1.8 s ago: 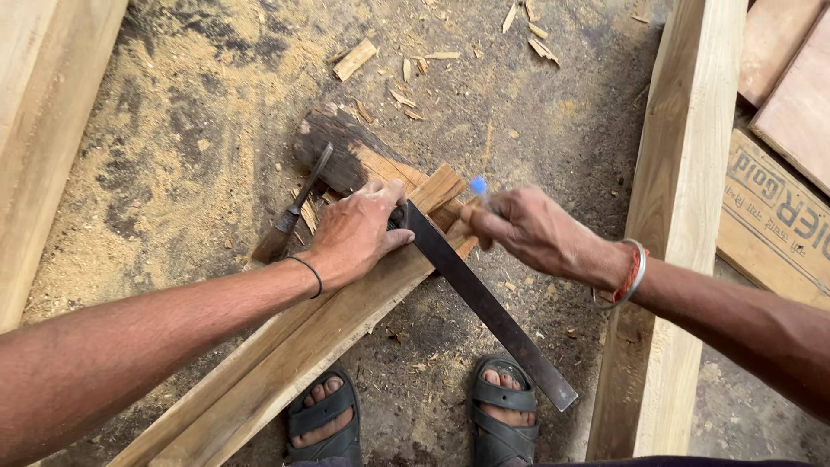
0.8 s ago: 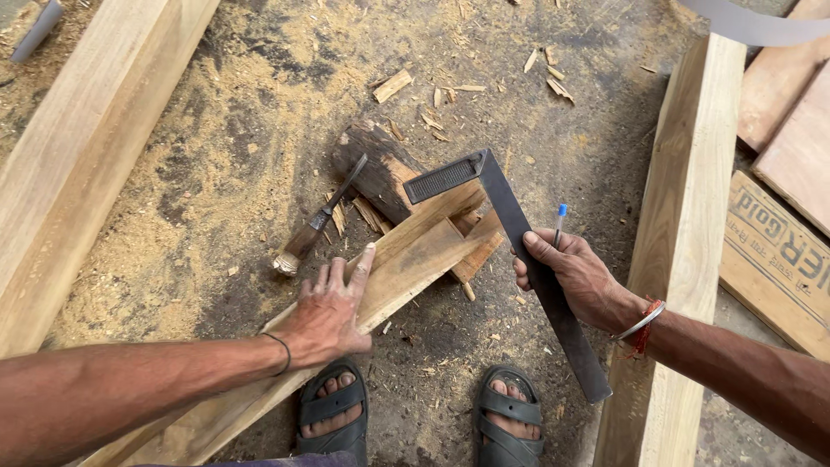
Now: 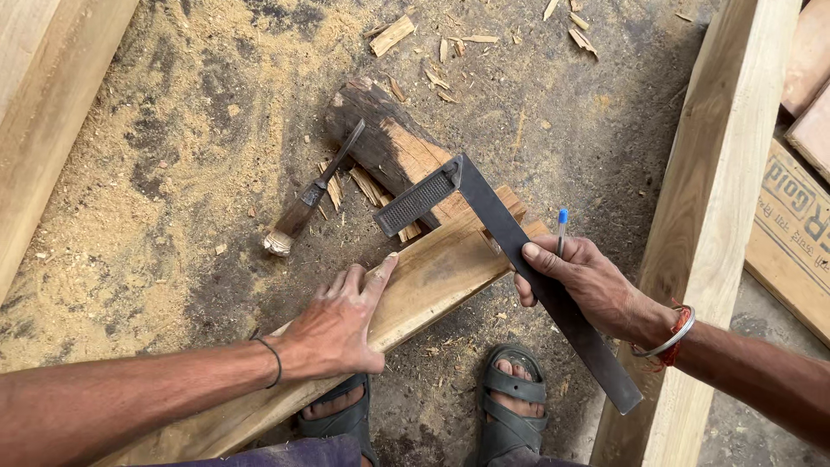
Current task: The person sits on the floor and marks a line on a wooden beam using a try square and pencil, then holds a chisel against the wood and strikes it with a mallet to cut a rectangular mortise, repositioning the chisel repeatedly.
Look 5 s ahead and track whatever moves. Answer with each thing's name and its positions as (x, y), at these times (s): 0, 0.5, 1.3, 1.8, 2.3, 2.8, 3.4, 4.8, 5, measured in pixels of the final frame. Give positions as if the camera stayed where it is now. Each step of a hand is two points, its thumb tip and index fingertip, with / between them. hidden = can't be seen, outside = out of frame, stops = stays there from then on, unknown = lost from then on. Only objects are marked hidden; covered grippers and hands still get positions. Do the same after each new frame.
wooden beam with slotted end: (305, 387) (293, 345) (293, 345) (293, 345) (293, 345) (293, 345) (293, 345) (316, 352) (320, 335)
black metal try square: (516, 246) (486, 258) (467, 248) (470, 253) (469, 254) (471, 252) (470, 252) (474, 275) (472, 275)
blue ballpoint pen: (562, 231) (526, 249) (504, 239) (500, 234) (499, 237) (555, 202) (542, 221) (530, 290) (527, 289)
left hand: (369, 364)/(385, 251) (383, 277)/(355, 200) (402, 268)/(406, 198) (402, 270)/(405, 199) (402, 268)/(405, 198) (402, 266)/(408, 203) (402, 265)/(409, 204) (329, 336)/(365, 258) (321, 323)/(356, 284)
right hand: (532, 250)/(516, 274) (501, 263)/(489, 281) (484, 257)/(478, 275) (483, 257)/(475, 277) (481, 261)/(473, 280) (528, 185)/(512, 207) (505, 221)/(506, 229) (507, 305)/(488, 314) (502, 302)/(491, 321)

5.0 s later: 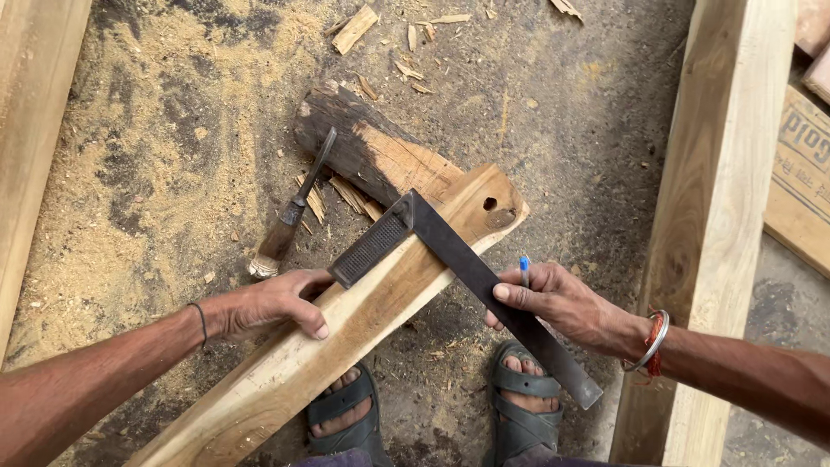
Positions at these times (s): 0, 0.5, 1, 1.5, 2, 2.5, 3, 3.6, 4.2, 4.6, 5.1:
wooden beam with slotted end: (318, 348) (350, 260) (350, 260) (350, 260) (350, 260) (350, 260) (350, 260) (350, 260) (350, 260) (361, 307) (322, 374)
black metal try square: (467, 266) (454, 255) (474, 263) (483, 258) (463, 247) (468, 254) (474, 260) (466, 255) (465, 255) (469, 234) (487, 250)
blue ballpoint pen: (525, 274) (519, 268) (541, 263) (568, 280) (591, 238) (513, 212) (533, 250) (537, 255) (514, 256) (529, 247) (545, 268)
left hand: (318, 334)/(354, 286) (408, 250)/(400, 166) (426, 231)/(411, 217) (429, 225)/(414, 195) (429, 231)/(418, 202) (424, 227)/(411, 211) (420, 223)/(405, 196) (414, 219)/(404, 204) (409, 217)/(398, 207) (389, 336)/(321, 229) (355, 341)/(354, 275)
right hand: (500, 290)/(492, 310) (496, 290)/(486, 308) (514, 274)/(497, 272) (535, 289)/(528, 278) (587, 215)/(555, 235) (502, 224)/(481, 196) (518, 257)/(501, 238) (518, 258)/(503, 245) (510, 270)/(528, 285) (513, 271)/(497, 284) (523, 292)/(506, 308)

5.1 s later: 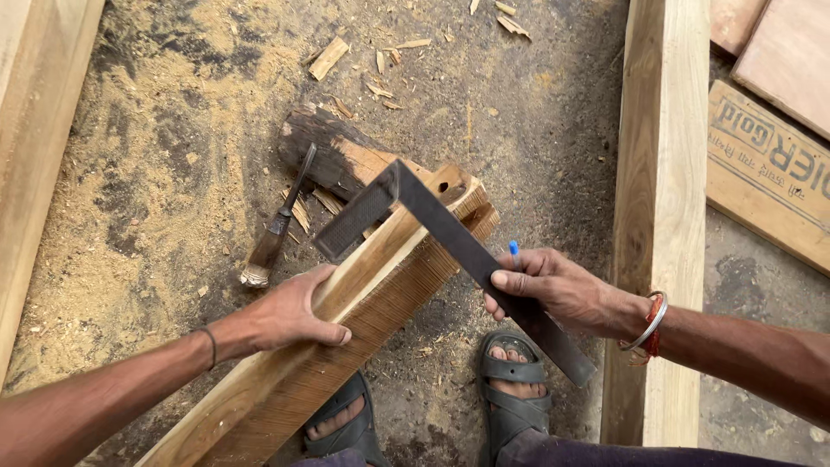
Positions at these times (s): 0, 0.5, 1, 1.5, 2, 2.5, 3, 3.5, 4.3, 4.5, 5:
wooden beam with slotted end: (311, 361) (319, 330) stops
black metal try square: (460, 243) (444, 261) (457, 270) (456, 276) (455, 275) (444, 261) (445, 259) (442, 258) (444, 256) (443, 252) (520, 150)
blue ballpoint pen: (515, 254) (488, 270) (499, 274) (493, 278) (492, 280) (522, 247) (482, 239) (482, 237) (522, 215) (489, 252) (557, 154)
left hand: (345, 340)/(343, 283) (348, 236)/(335, 208) (406, 231)/(389, 243) (403, 241)/(385, 250) (403, 240)/(387, 246) (404, 238)/(387, 246) (402, 227)/(382, 233) (399, 225)/(376, 233) (399, 222)/(381, 228) (391, 213)/(380, 230) (381, 230)/(349, 203)
right hand: (497, 277)/(484, 295) (476, 289)/(473, 309) (483, 290)/(481, 308) (475, 287)/(475, 308) (474, 289)/(482, 309) (502, 240)/(509, 247) (479, 257)/(462, 229) (478, 253)/(463, 229) (492, 230)/(493, 227) (487, 257)/(494, 273) (535, 164)/(530, 184)

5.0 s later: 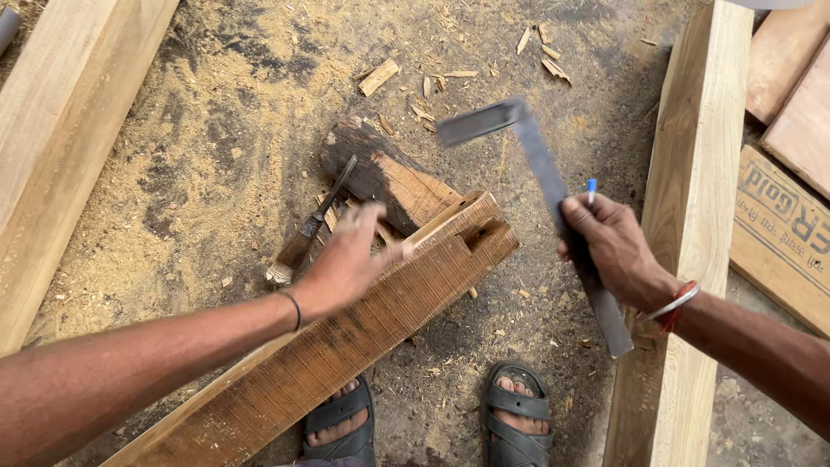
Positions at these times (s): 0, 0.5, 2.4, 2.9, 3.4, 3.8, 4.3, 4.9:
wooden beam with slotted end: (311, 357) (337, 333) (253, 404) (327, 322) (383, 276) stops
black metal try square: (551, 188) (546, 208) stops
blue ballpoint pen: (590, 197) (599, 240) (579, 234) stops
wooden-handled chisel: (310, 227) (310, 227) (310, 227) (310, 227) (310, 227) (310, 227) (284, 196) (249, 148)
wooden-handled adze hammer: hidden hidden hidden hidden (104, 395) (557, 182) (571, 273) (528, 310)
left hand: (409, 247)/(379, 216) (381, 293)/(363, 290) outside unknown
right hand: (566, 203)/(558, 222) (575, 211)/(574, 205) (470, 209)/(462, 151) (475, 205)/(471, 176) (362, 366)/(351, 348) (533, 182)/(518, 159) (564, 257)/(553, 275) (529, 307)/(516, 330)

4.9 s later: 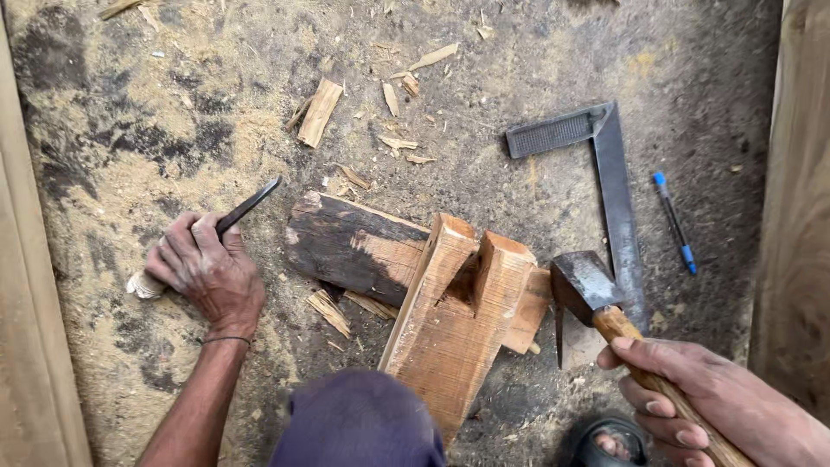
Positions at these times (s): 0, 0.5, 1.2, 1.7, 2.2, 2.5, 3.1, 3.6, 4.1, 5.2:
wooden-handled chisel: (214, 231) (220, 226) (211, 235) (201, 219) (315, 217) (427, 262) (437, 376) (478, 336) (473, 255) (479, 273)
wooden-handled adze hammer: (625, 340) (627, 319) (589, 391) (802, 453) outside (789, 320) outside outside outside outside
left hand: (233, 223)/(217, 221) (237, 215)/(225, 216) (236, 196)/(205, 185) (220, 199)/(226, 175) (351, 163)/(341, 47) (466, 203)/(499, 168) (336, 291)/(519, 254) (467, 342)/(480, 242) (491, 331)/(488, 254) (506, 287)/(515, 195)
right hand: (626, 341)/(613, 366) (593, 312)/(605, 347) (547, 343)/(545, 360) (738, 399)/(714, 410) (800, 364)/outside (676, 324)/(688, 344) (720, 437)/(728, 416) (684, 425)/(701, 402) (768, 452)/(757, 420) (765, 451)/(746, 441)

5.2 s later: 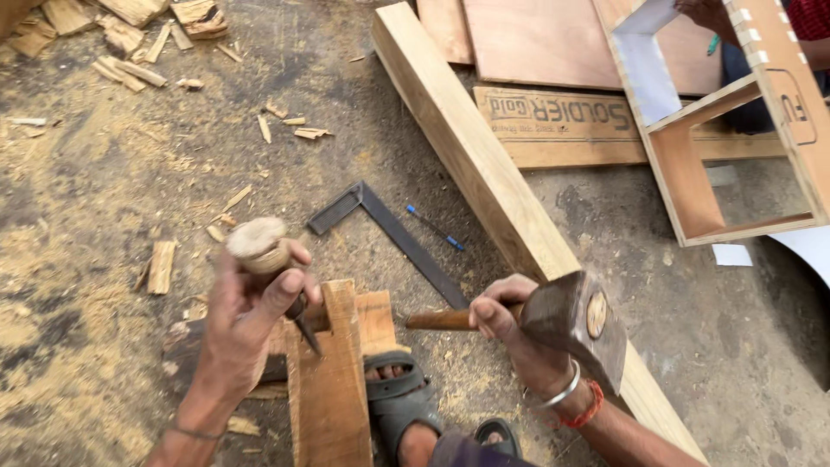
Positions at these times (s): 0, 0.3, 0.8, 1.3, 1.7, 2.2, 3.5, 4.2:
wooden-handled chisel: (279, 279) (299, 297) (310, 280) (308, 286) (314, 274) (309, 284) (333, 285) (359, 285)
wooden-handled adze hammer: (545, 315) (545, 325) (524, 321) (516, 343) (526, 332) (521, 329) (522, 283) (558, 287)
left hand: (293, 277)/(290, 244) (334, 289)/(326, 293) (340, 288)/(325, 257) (346, 297)/(317, 253) (360, 286)/(347, 280) (360, 289)/(345, 296) (382, 295)/(366, 302) (406, 301)/(388, 293)
right hand: (479, 304)/(482, 309) (478, 328)/(485, 326) (460, 328)/(465, 319) (451, 347)/(458, 334) (468, 330)/(470, 327) (459, 334)/(464, 332) (496, 307)/(481, 315) (569, 308)/(520, 307)

